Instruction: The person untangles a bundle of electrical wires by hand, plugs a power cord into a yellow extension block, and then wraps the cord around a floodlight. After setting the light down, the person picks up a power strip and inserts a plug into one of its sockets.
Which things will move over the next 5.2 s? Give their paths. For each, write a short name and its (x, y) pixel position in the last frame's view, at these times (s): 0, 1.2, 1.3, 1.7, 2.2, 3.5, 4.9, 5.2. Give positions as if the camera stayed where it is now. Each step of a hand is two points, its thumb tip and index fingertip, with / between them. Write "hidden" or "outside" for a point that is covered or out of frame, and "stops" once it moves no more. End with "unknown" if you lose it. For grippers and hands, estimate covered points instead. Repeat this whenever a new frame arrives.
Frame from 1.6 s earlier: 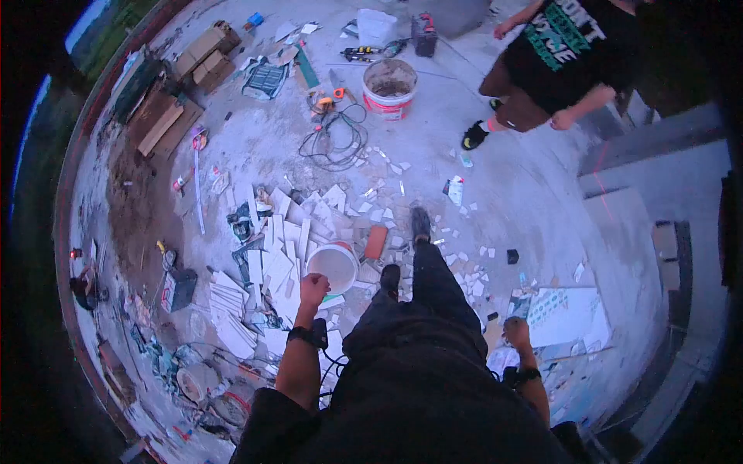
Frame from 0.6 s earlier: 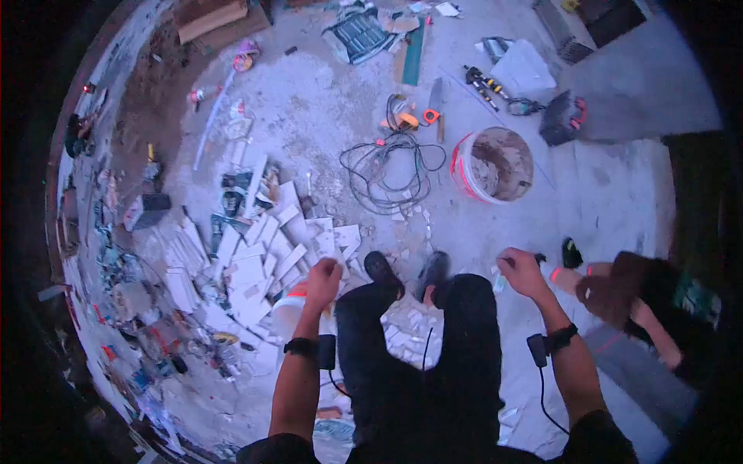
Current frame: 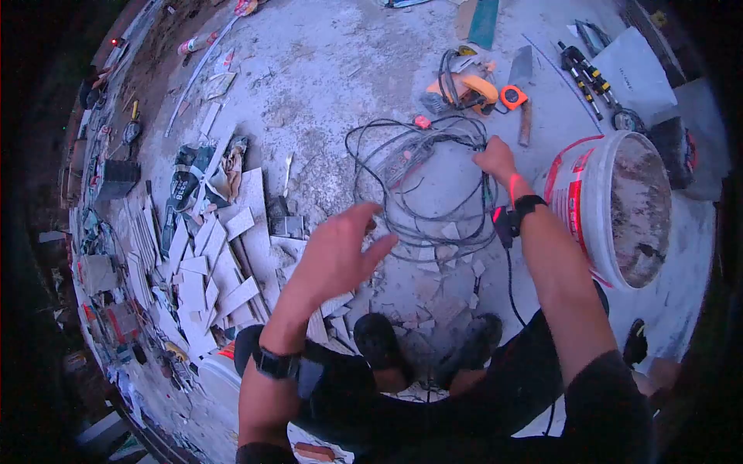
black power cord with orange plug: (427, 186) (463, 261) (469, 256) (480, 271) (488, 259) (476, 269) (485, 271) (481, 280)
left hand: (389, 239)/(375, 213) (442, 270)/(447, 235) (444, 262)/(444, 243) (458, 281)/(462, 277) (460, 269)/(472, 256) (461, 259)/(464, 244) (466, 261)/(455, 267) (466, 260)/(464, 256)
right hand: (479, 154)/(491, 145) (476, 277)/(478, 254) (485, 272)/(484, 241) (493, 264)/(472, 267) (510, 250)/(494, 237) (533, 262)/(515, 249) (525, 243)/(517, 231) (521, 251)/(513, 239)

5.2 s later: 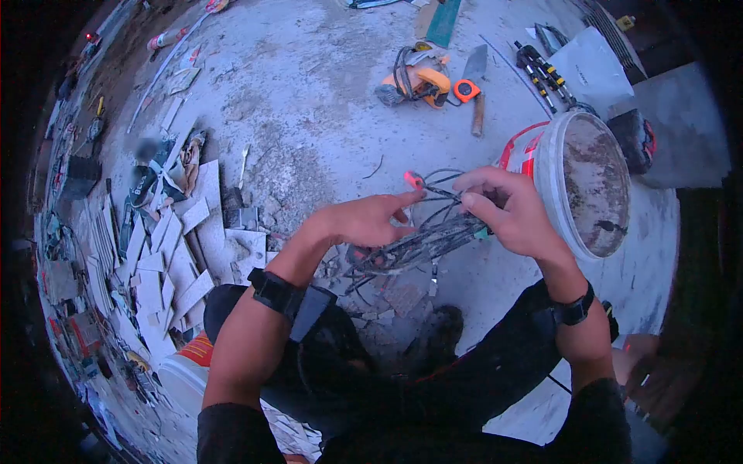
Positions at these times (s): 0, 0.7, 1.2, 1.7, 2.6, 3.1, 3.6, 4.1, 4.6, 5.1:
black power cord with orange plug: (432, 235) (462, 238) (461, 251) (436, 233) (429, 236) (421, 217) (432, 220) (436, 199) (399, 199) (407, 203)
left hand: (416, 221)/(414, 222) (450, 264)/(452, 242) (461, 269)/(463, 256) (445, 233)/(437, 208) (443, 243)/(443, 195) (423, 222)/(423, 195) (418, 238)/(422, 208) (441, 220)/(422, 194) (392, 174)/(366, 143) (408, 179)/(394, 159)
right hand: (470, 200)/(462, 191) (486, 160)/(469, 158) (446, 216)/(445, 215) (455, 217)/(457, 206) (432, 272)/(440, 233) (458, 225)/(447, 202) (467, 217)/(455, 195) (505, 150)/(498, 145) (481, 186)/(480, 181) (436, 224)/(431, 224)

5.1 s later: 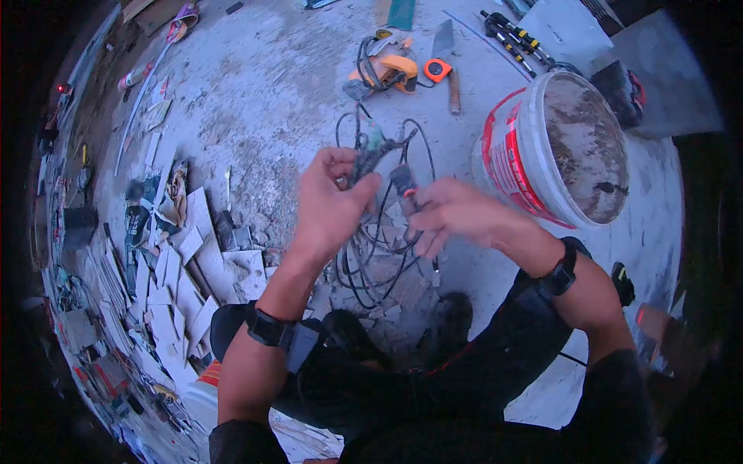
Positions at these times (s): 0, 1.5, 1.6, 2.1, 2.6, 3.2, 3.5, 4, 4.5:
black power cord with orange plug: (381, 203) (398, 205) (398, 201) (195, 296) hidden hidden hidden hidden hidden
left hand: (376, 178)/(359, 160) (354, 213)/(361, 191) (350, 220)/(358, 199) (275, 337)/(270, 308) unknown
right hand: (415, 219)/(411, 219) (540, 72)/(523, 67) (554, 70)/(532, 66) unknown

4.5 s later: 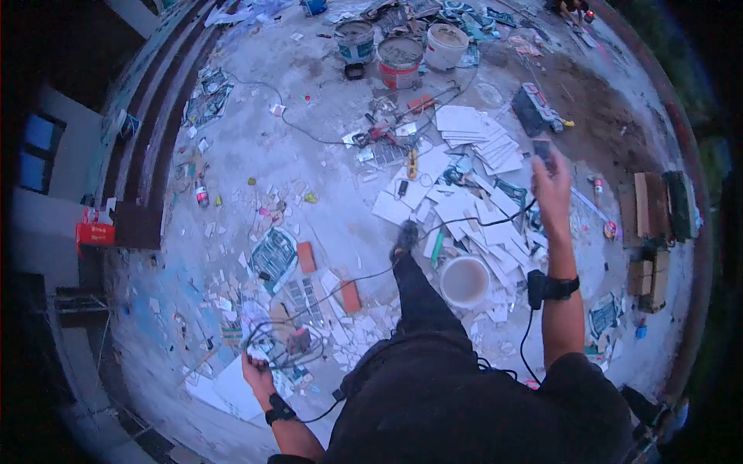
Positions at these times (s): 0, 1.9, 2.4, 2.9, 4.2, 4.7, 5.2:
black power cord with orange plug: (284, 339) (304, 185) (308, 177) (311, 170) (313, 169) (316, 174) (315, 179)
left hand: (241, 351)/(248, 356) (247, 235)/(248, 234) unknown
right hand: (535, 158)/(541, 148) (409, 164)/(415, 167) unknown

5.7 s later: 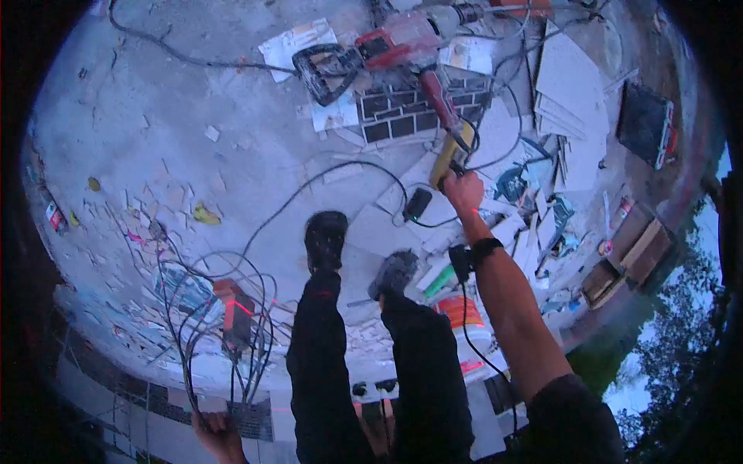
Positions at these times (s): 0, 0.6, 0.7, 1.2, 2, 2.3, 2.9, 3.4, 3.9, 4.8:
black power cord with orange plug: (218, 331) (223, 306) (226, 298) (225, 289) (227, 279) (230, 271) (239, 279) (303, 355) (317, 334) (277, 294)
yellow power strip: (452, 157) (452, 157) (452, 157) (452, 157) (452, 157) (452, 157) (457, 175) (484, 248) (477, 232) (449, 200)
left hand: (193, 412)/(205, 422) (201, 354)/(212, 365) (201, 342)/(212, 353) (214, 329)/(223, 336) (215, 307)/(223, 313) (215, 307)/(223, 310) (208, 318)/(192, 310) (488, 280)/(463, 257) (485, 230)/(483, 231) (453, 204)/(454, 196)
right hand: (449, 173)/(460, 184) (449, 174)/(460, 181) (448, 173)/(460, 181) (442, 179)/(454, 191) (446, 174)/(457, 182) (445, 175)/(450, 174) (459, 189)/(463, 191) (500, 258)/(489, 262) (498, 252)/(488, 258) (467, 232)/(462, 240)

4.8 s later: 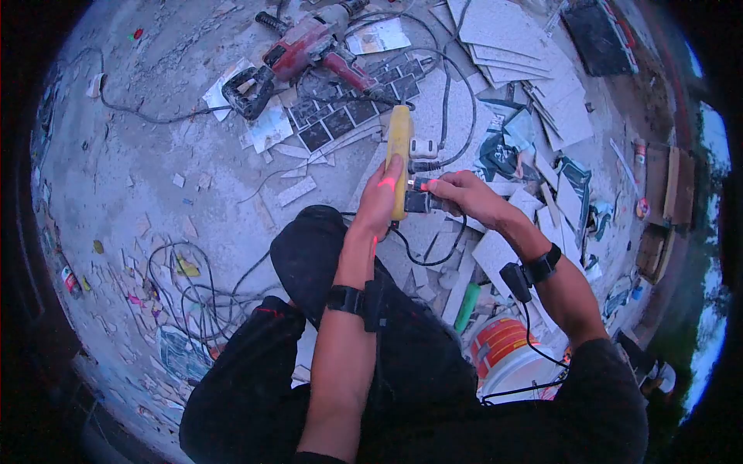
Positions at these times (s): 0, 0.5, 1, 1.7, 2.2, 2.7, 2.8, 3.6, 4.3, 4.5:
black power cord with orange plug: (200, 296) (204, 293) (206, 292) (197, 294) (197, 295) (195, 294) (195, 293) (191, 291) (189, 292) (185, 292)
yellow power strip: (398, 162) (399, 162) (407, 160) (416, 160) (412, 161) (416, 162) (417, 163) (415, 151) stops
gray cable with dark plug: (423, 166) (423, 166) (423, 166) (436, 162) (483, 144) hidden hidden hidden hidden hidden
left hand: (397, 156)/(406, 159) (397, 159)/(411, 164) (396, 153)/(418, 163) (404, 154)/(425, 161) (395, 149)/(424, 154) (403, 153)/(429, 160) (404, 153)/(429, 160) (394, 146)/(427, 146) (401, 150)/(421, 148) (402, 152)/(421, 151)
right hand: (430, 184)/(435, 203) (428, 184)/(434, 202) (495, 163)/(497, 177) (457, 149)/(453, 159) (490, 144)/(500, 158) (429, 133)/(439, 144) (428, 132)/(438, 143) (457, 162)/(473, 179) (433, 165)/(452, 172) (434, 159)/(443, 174)

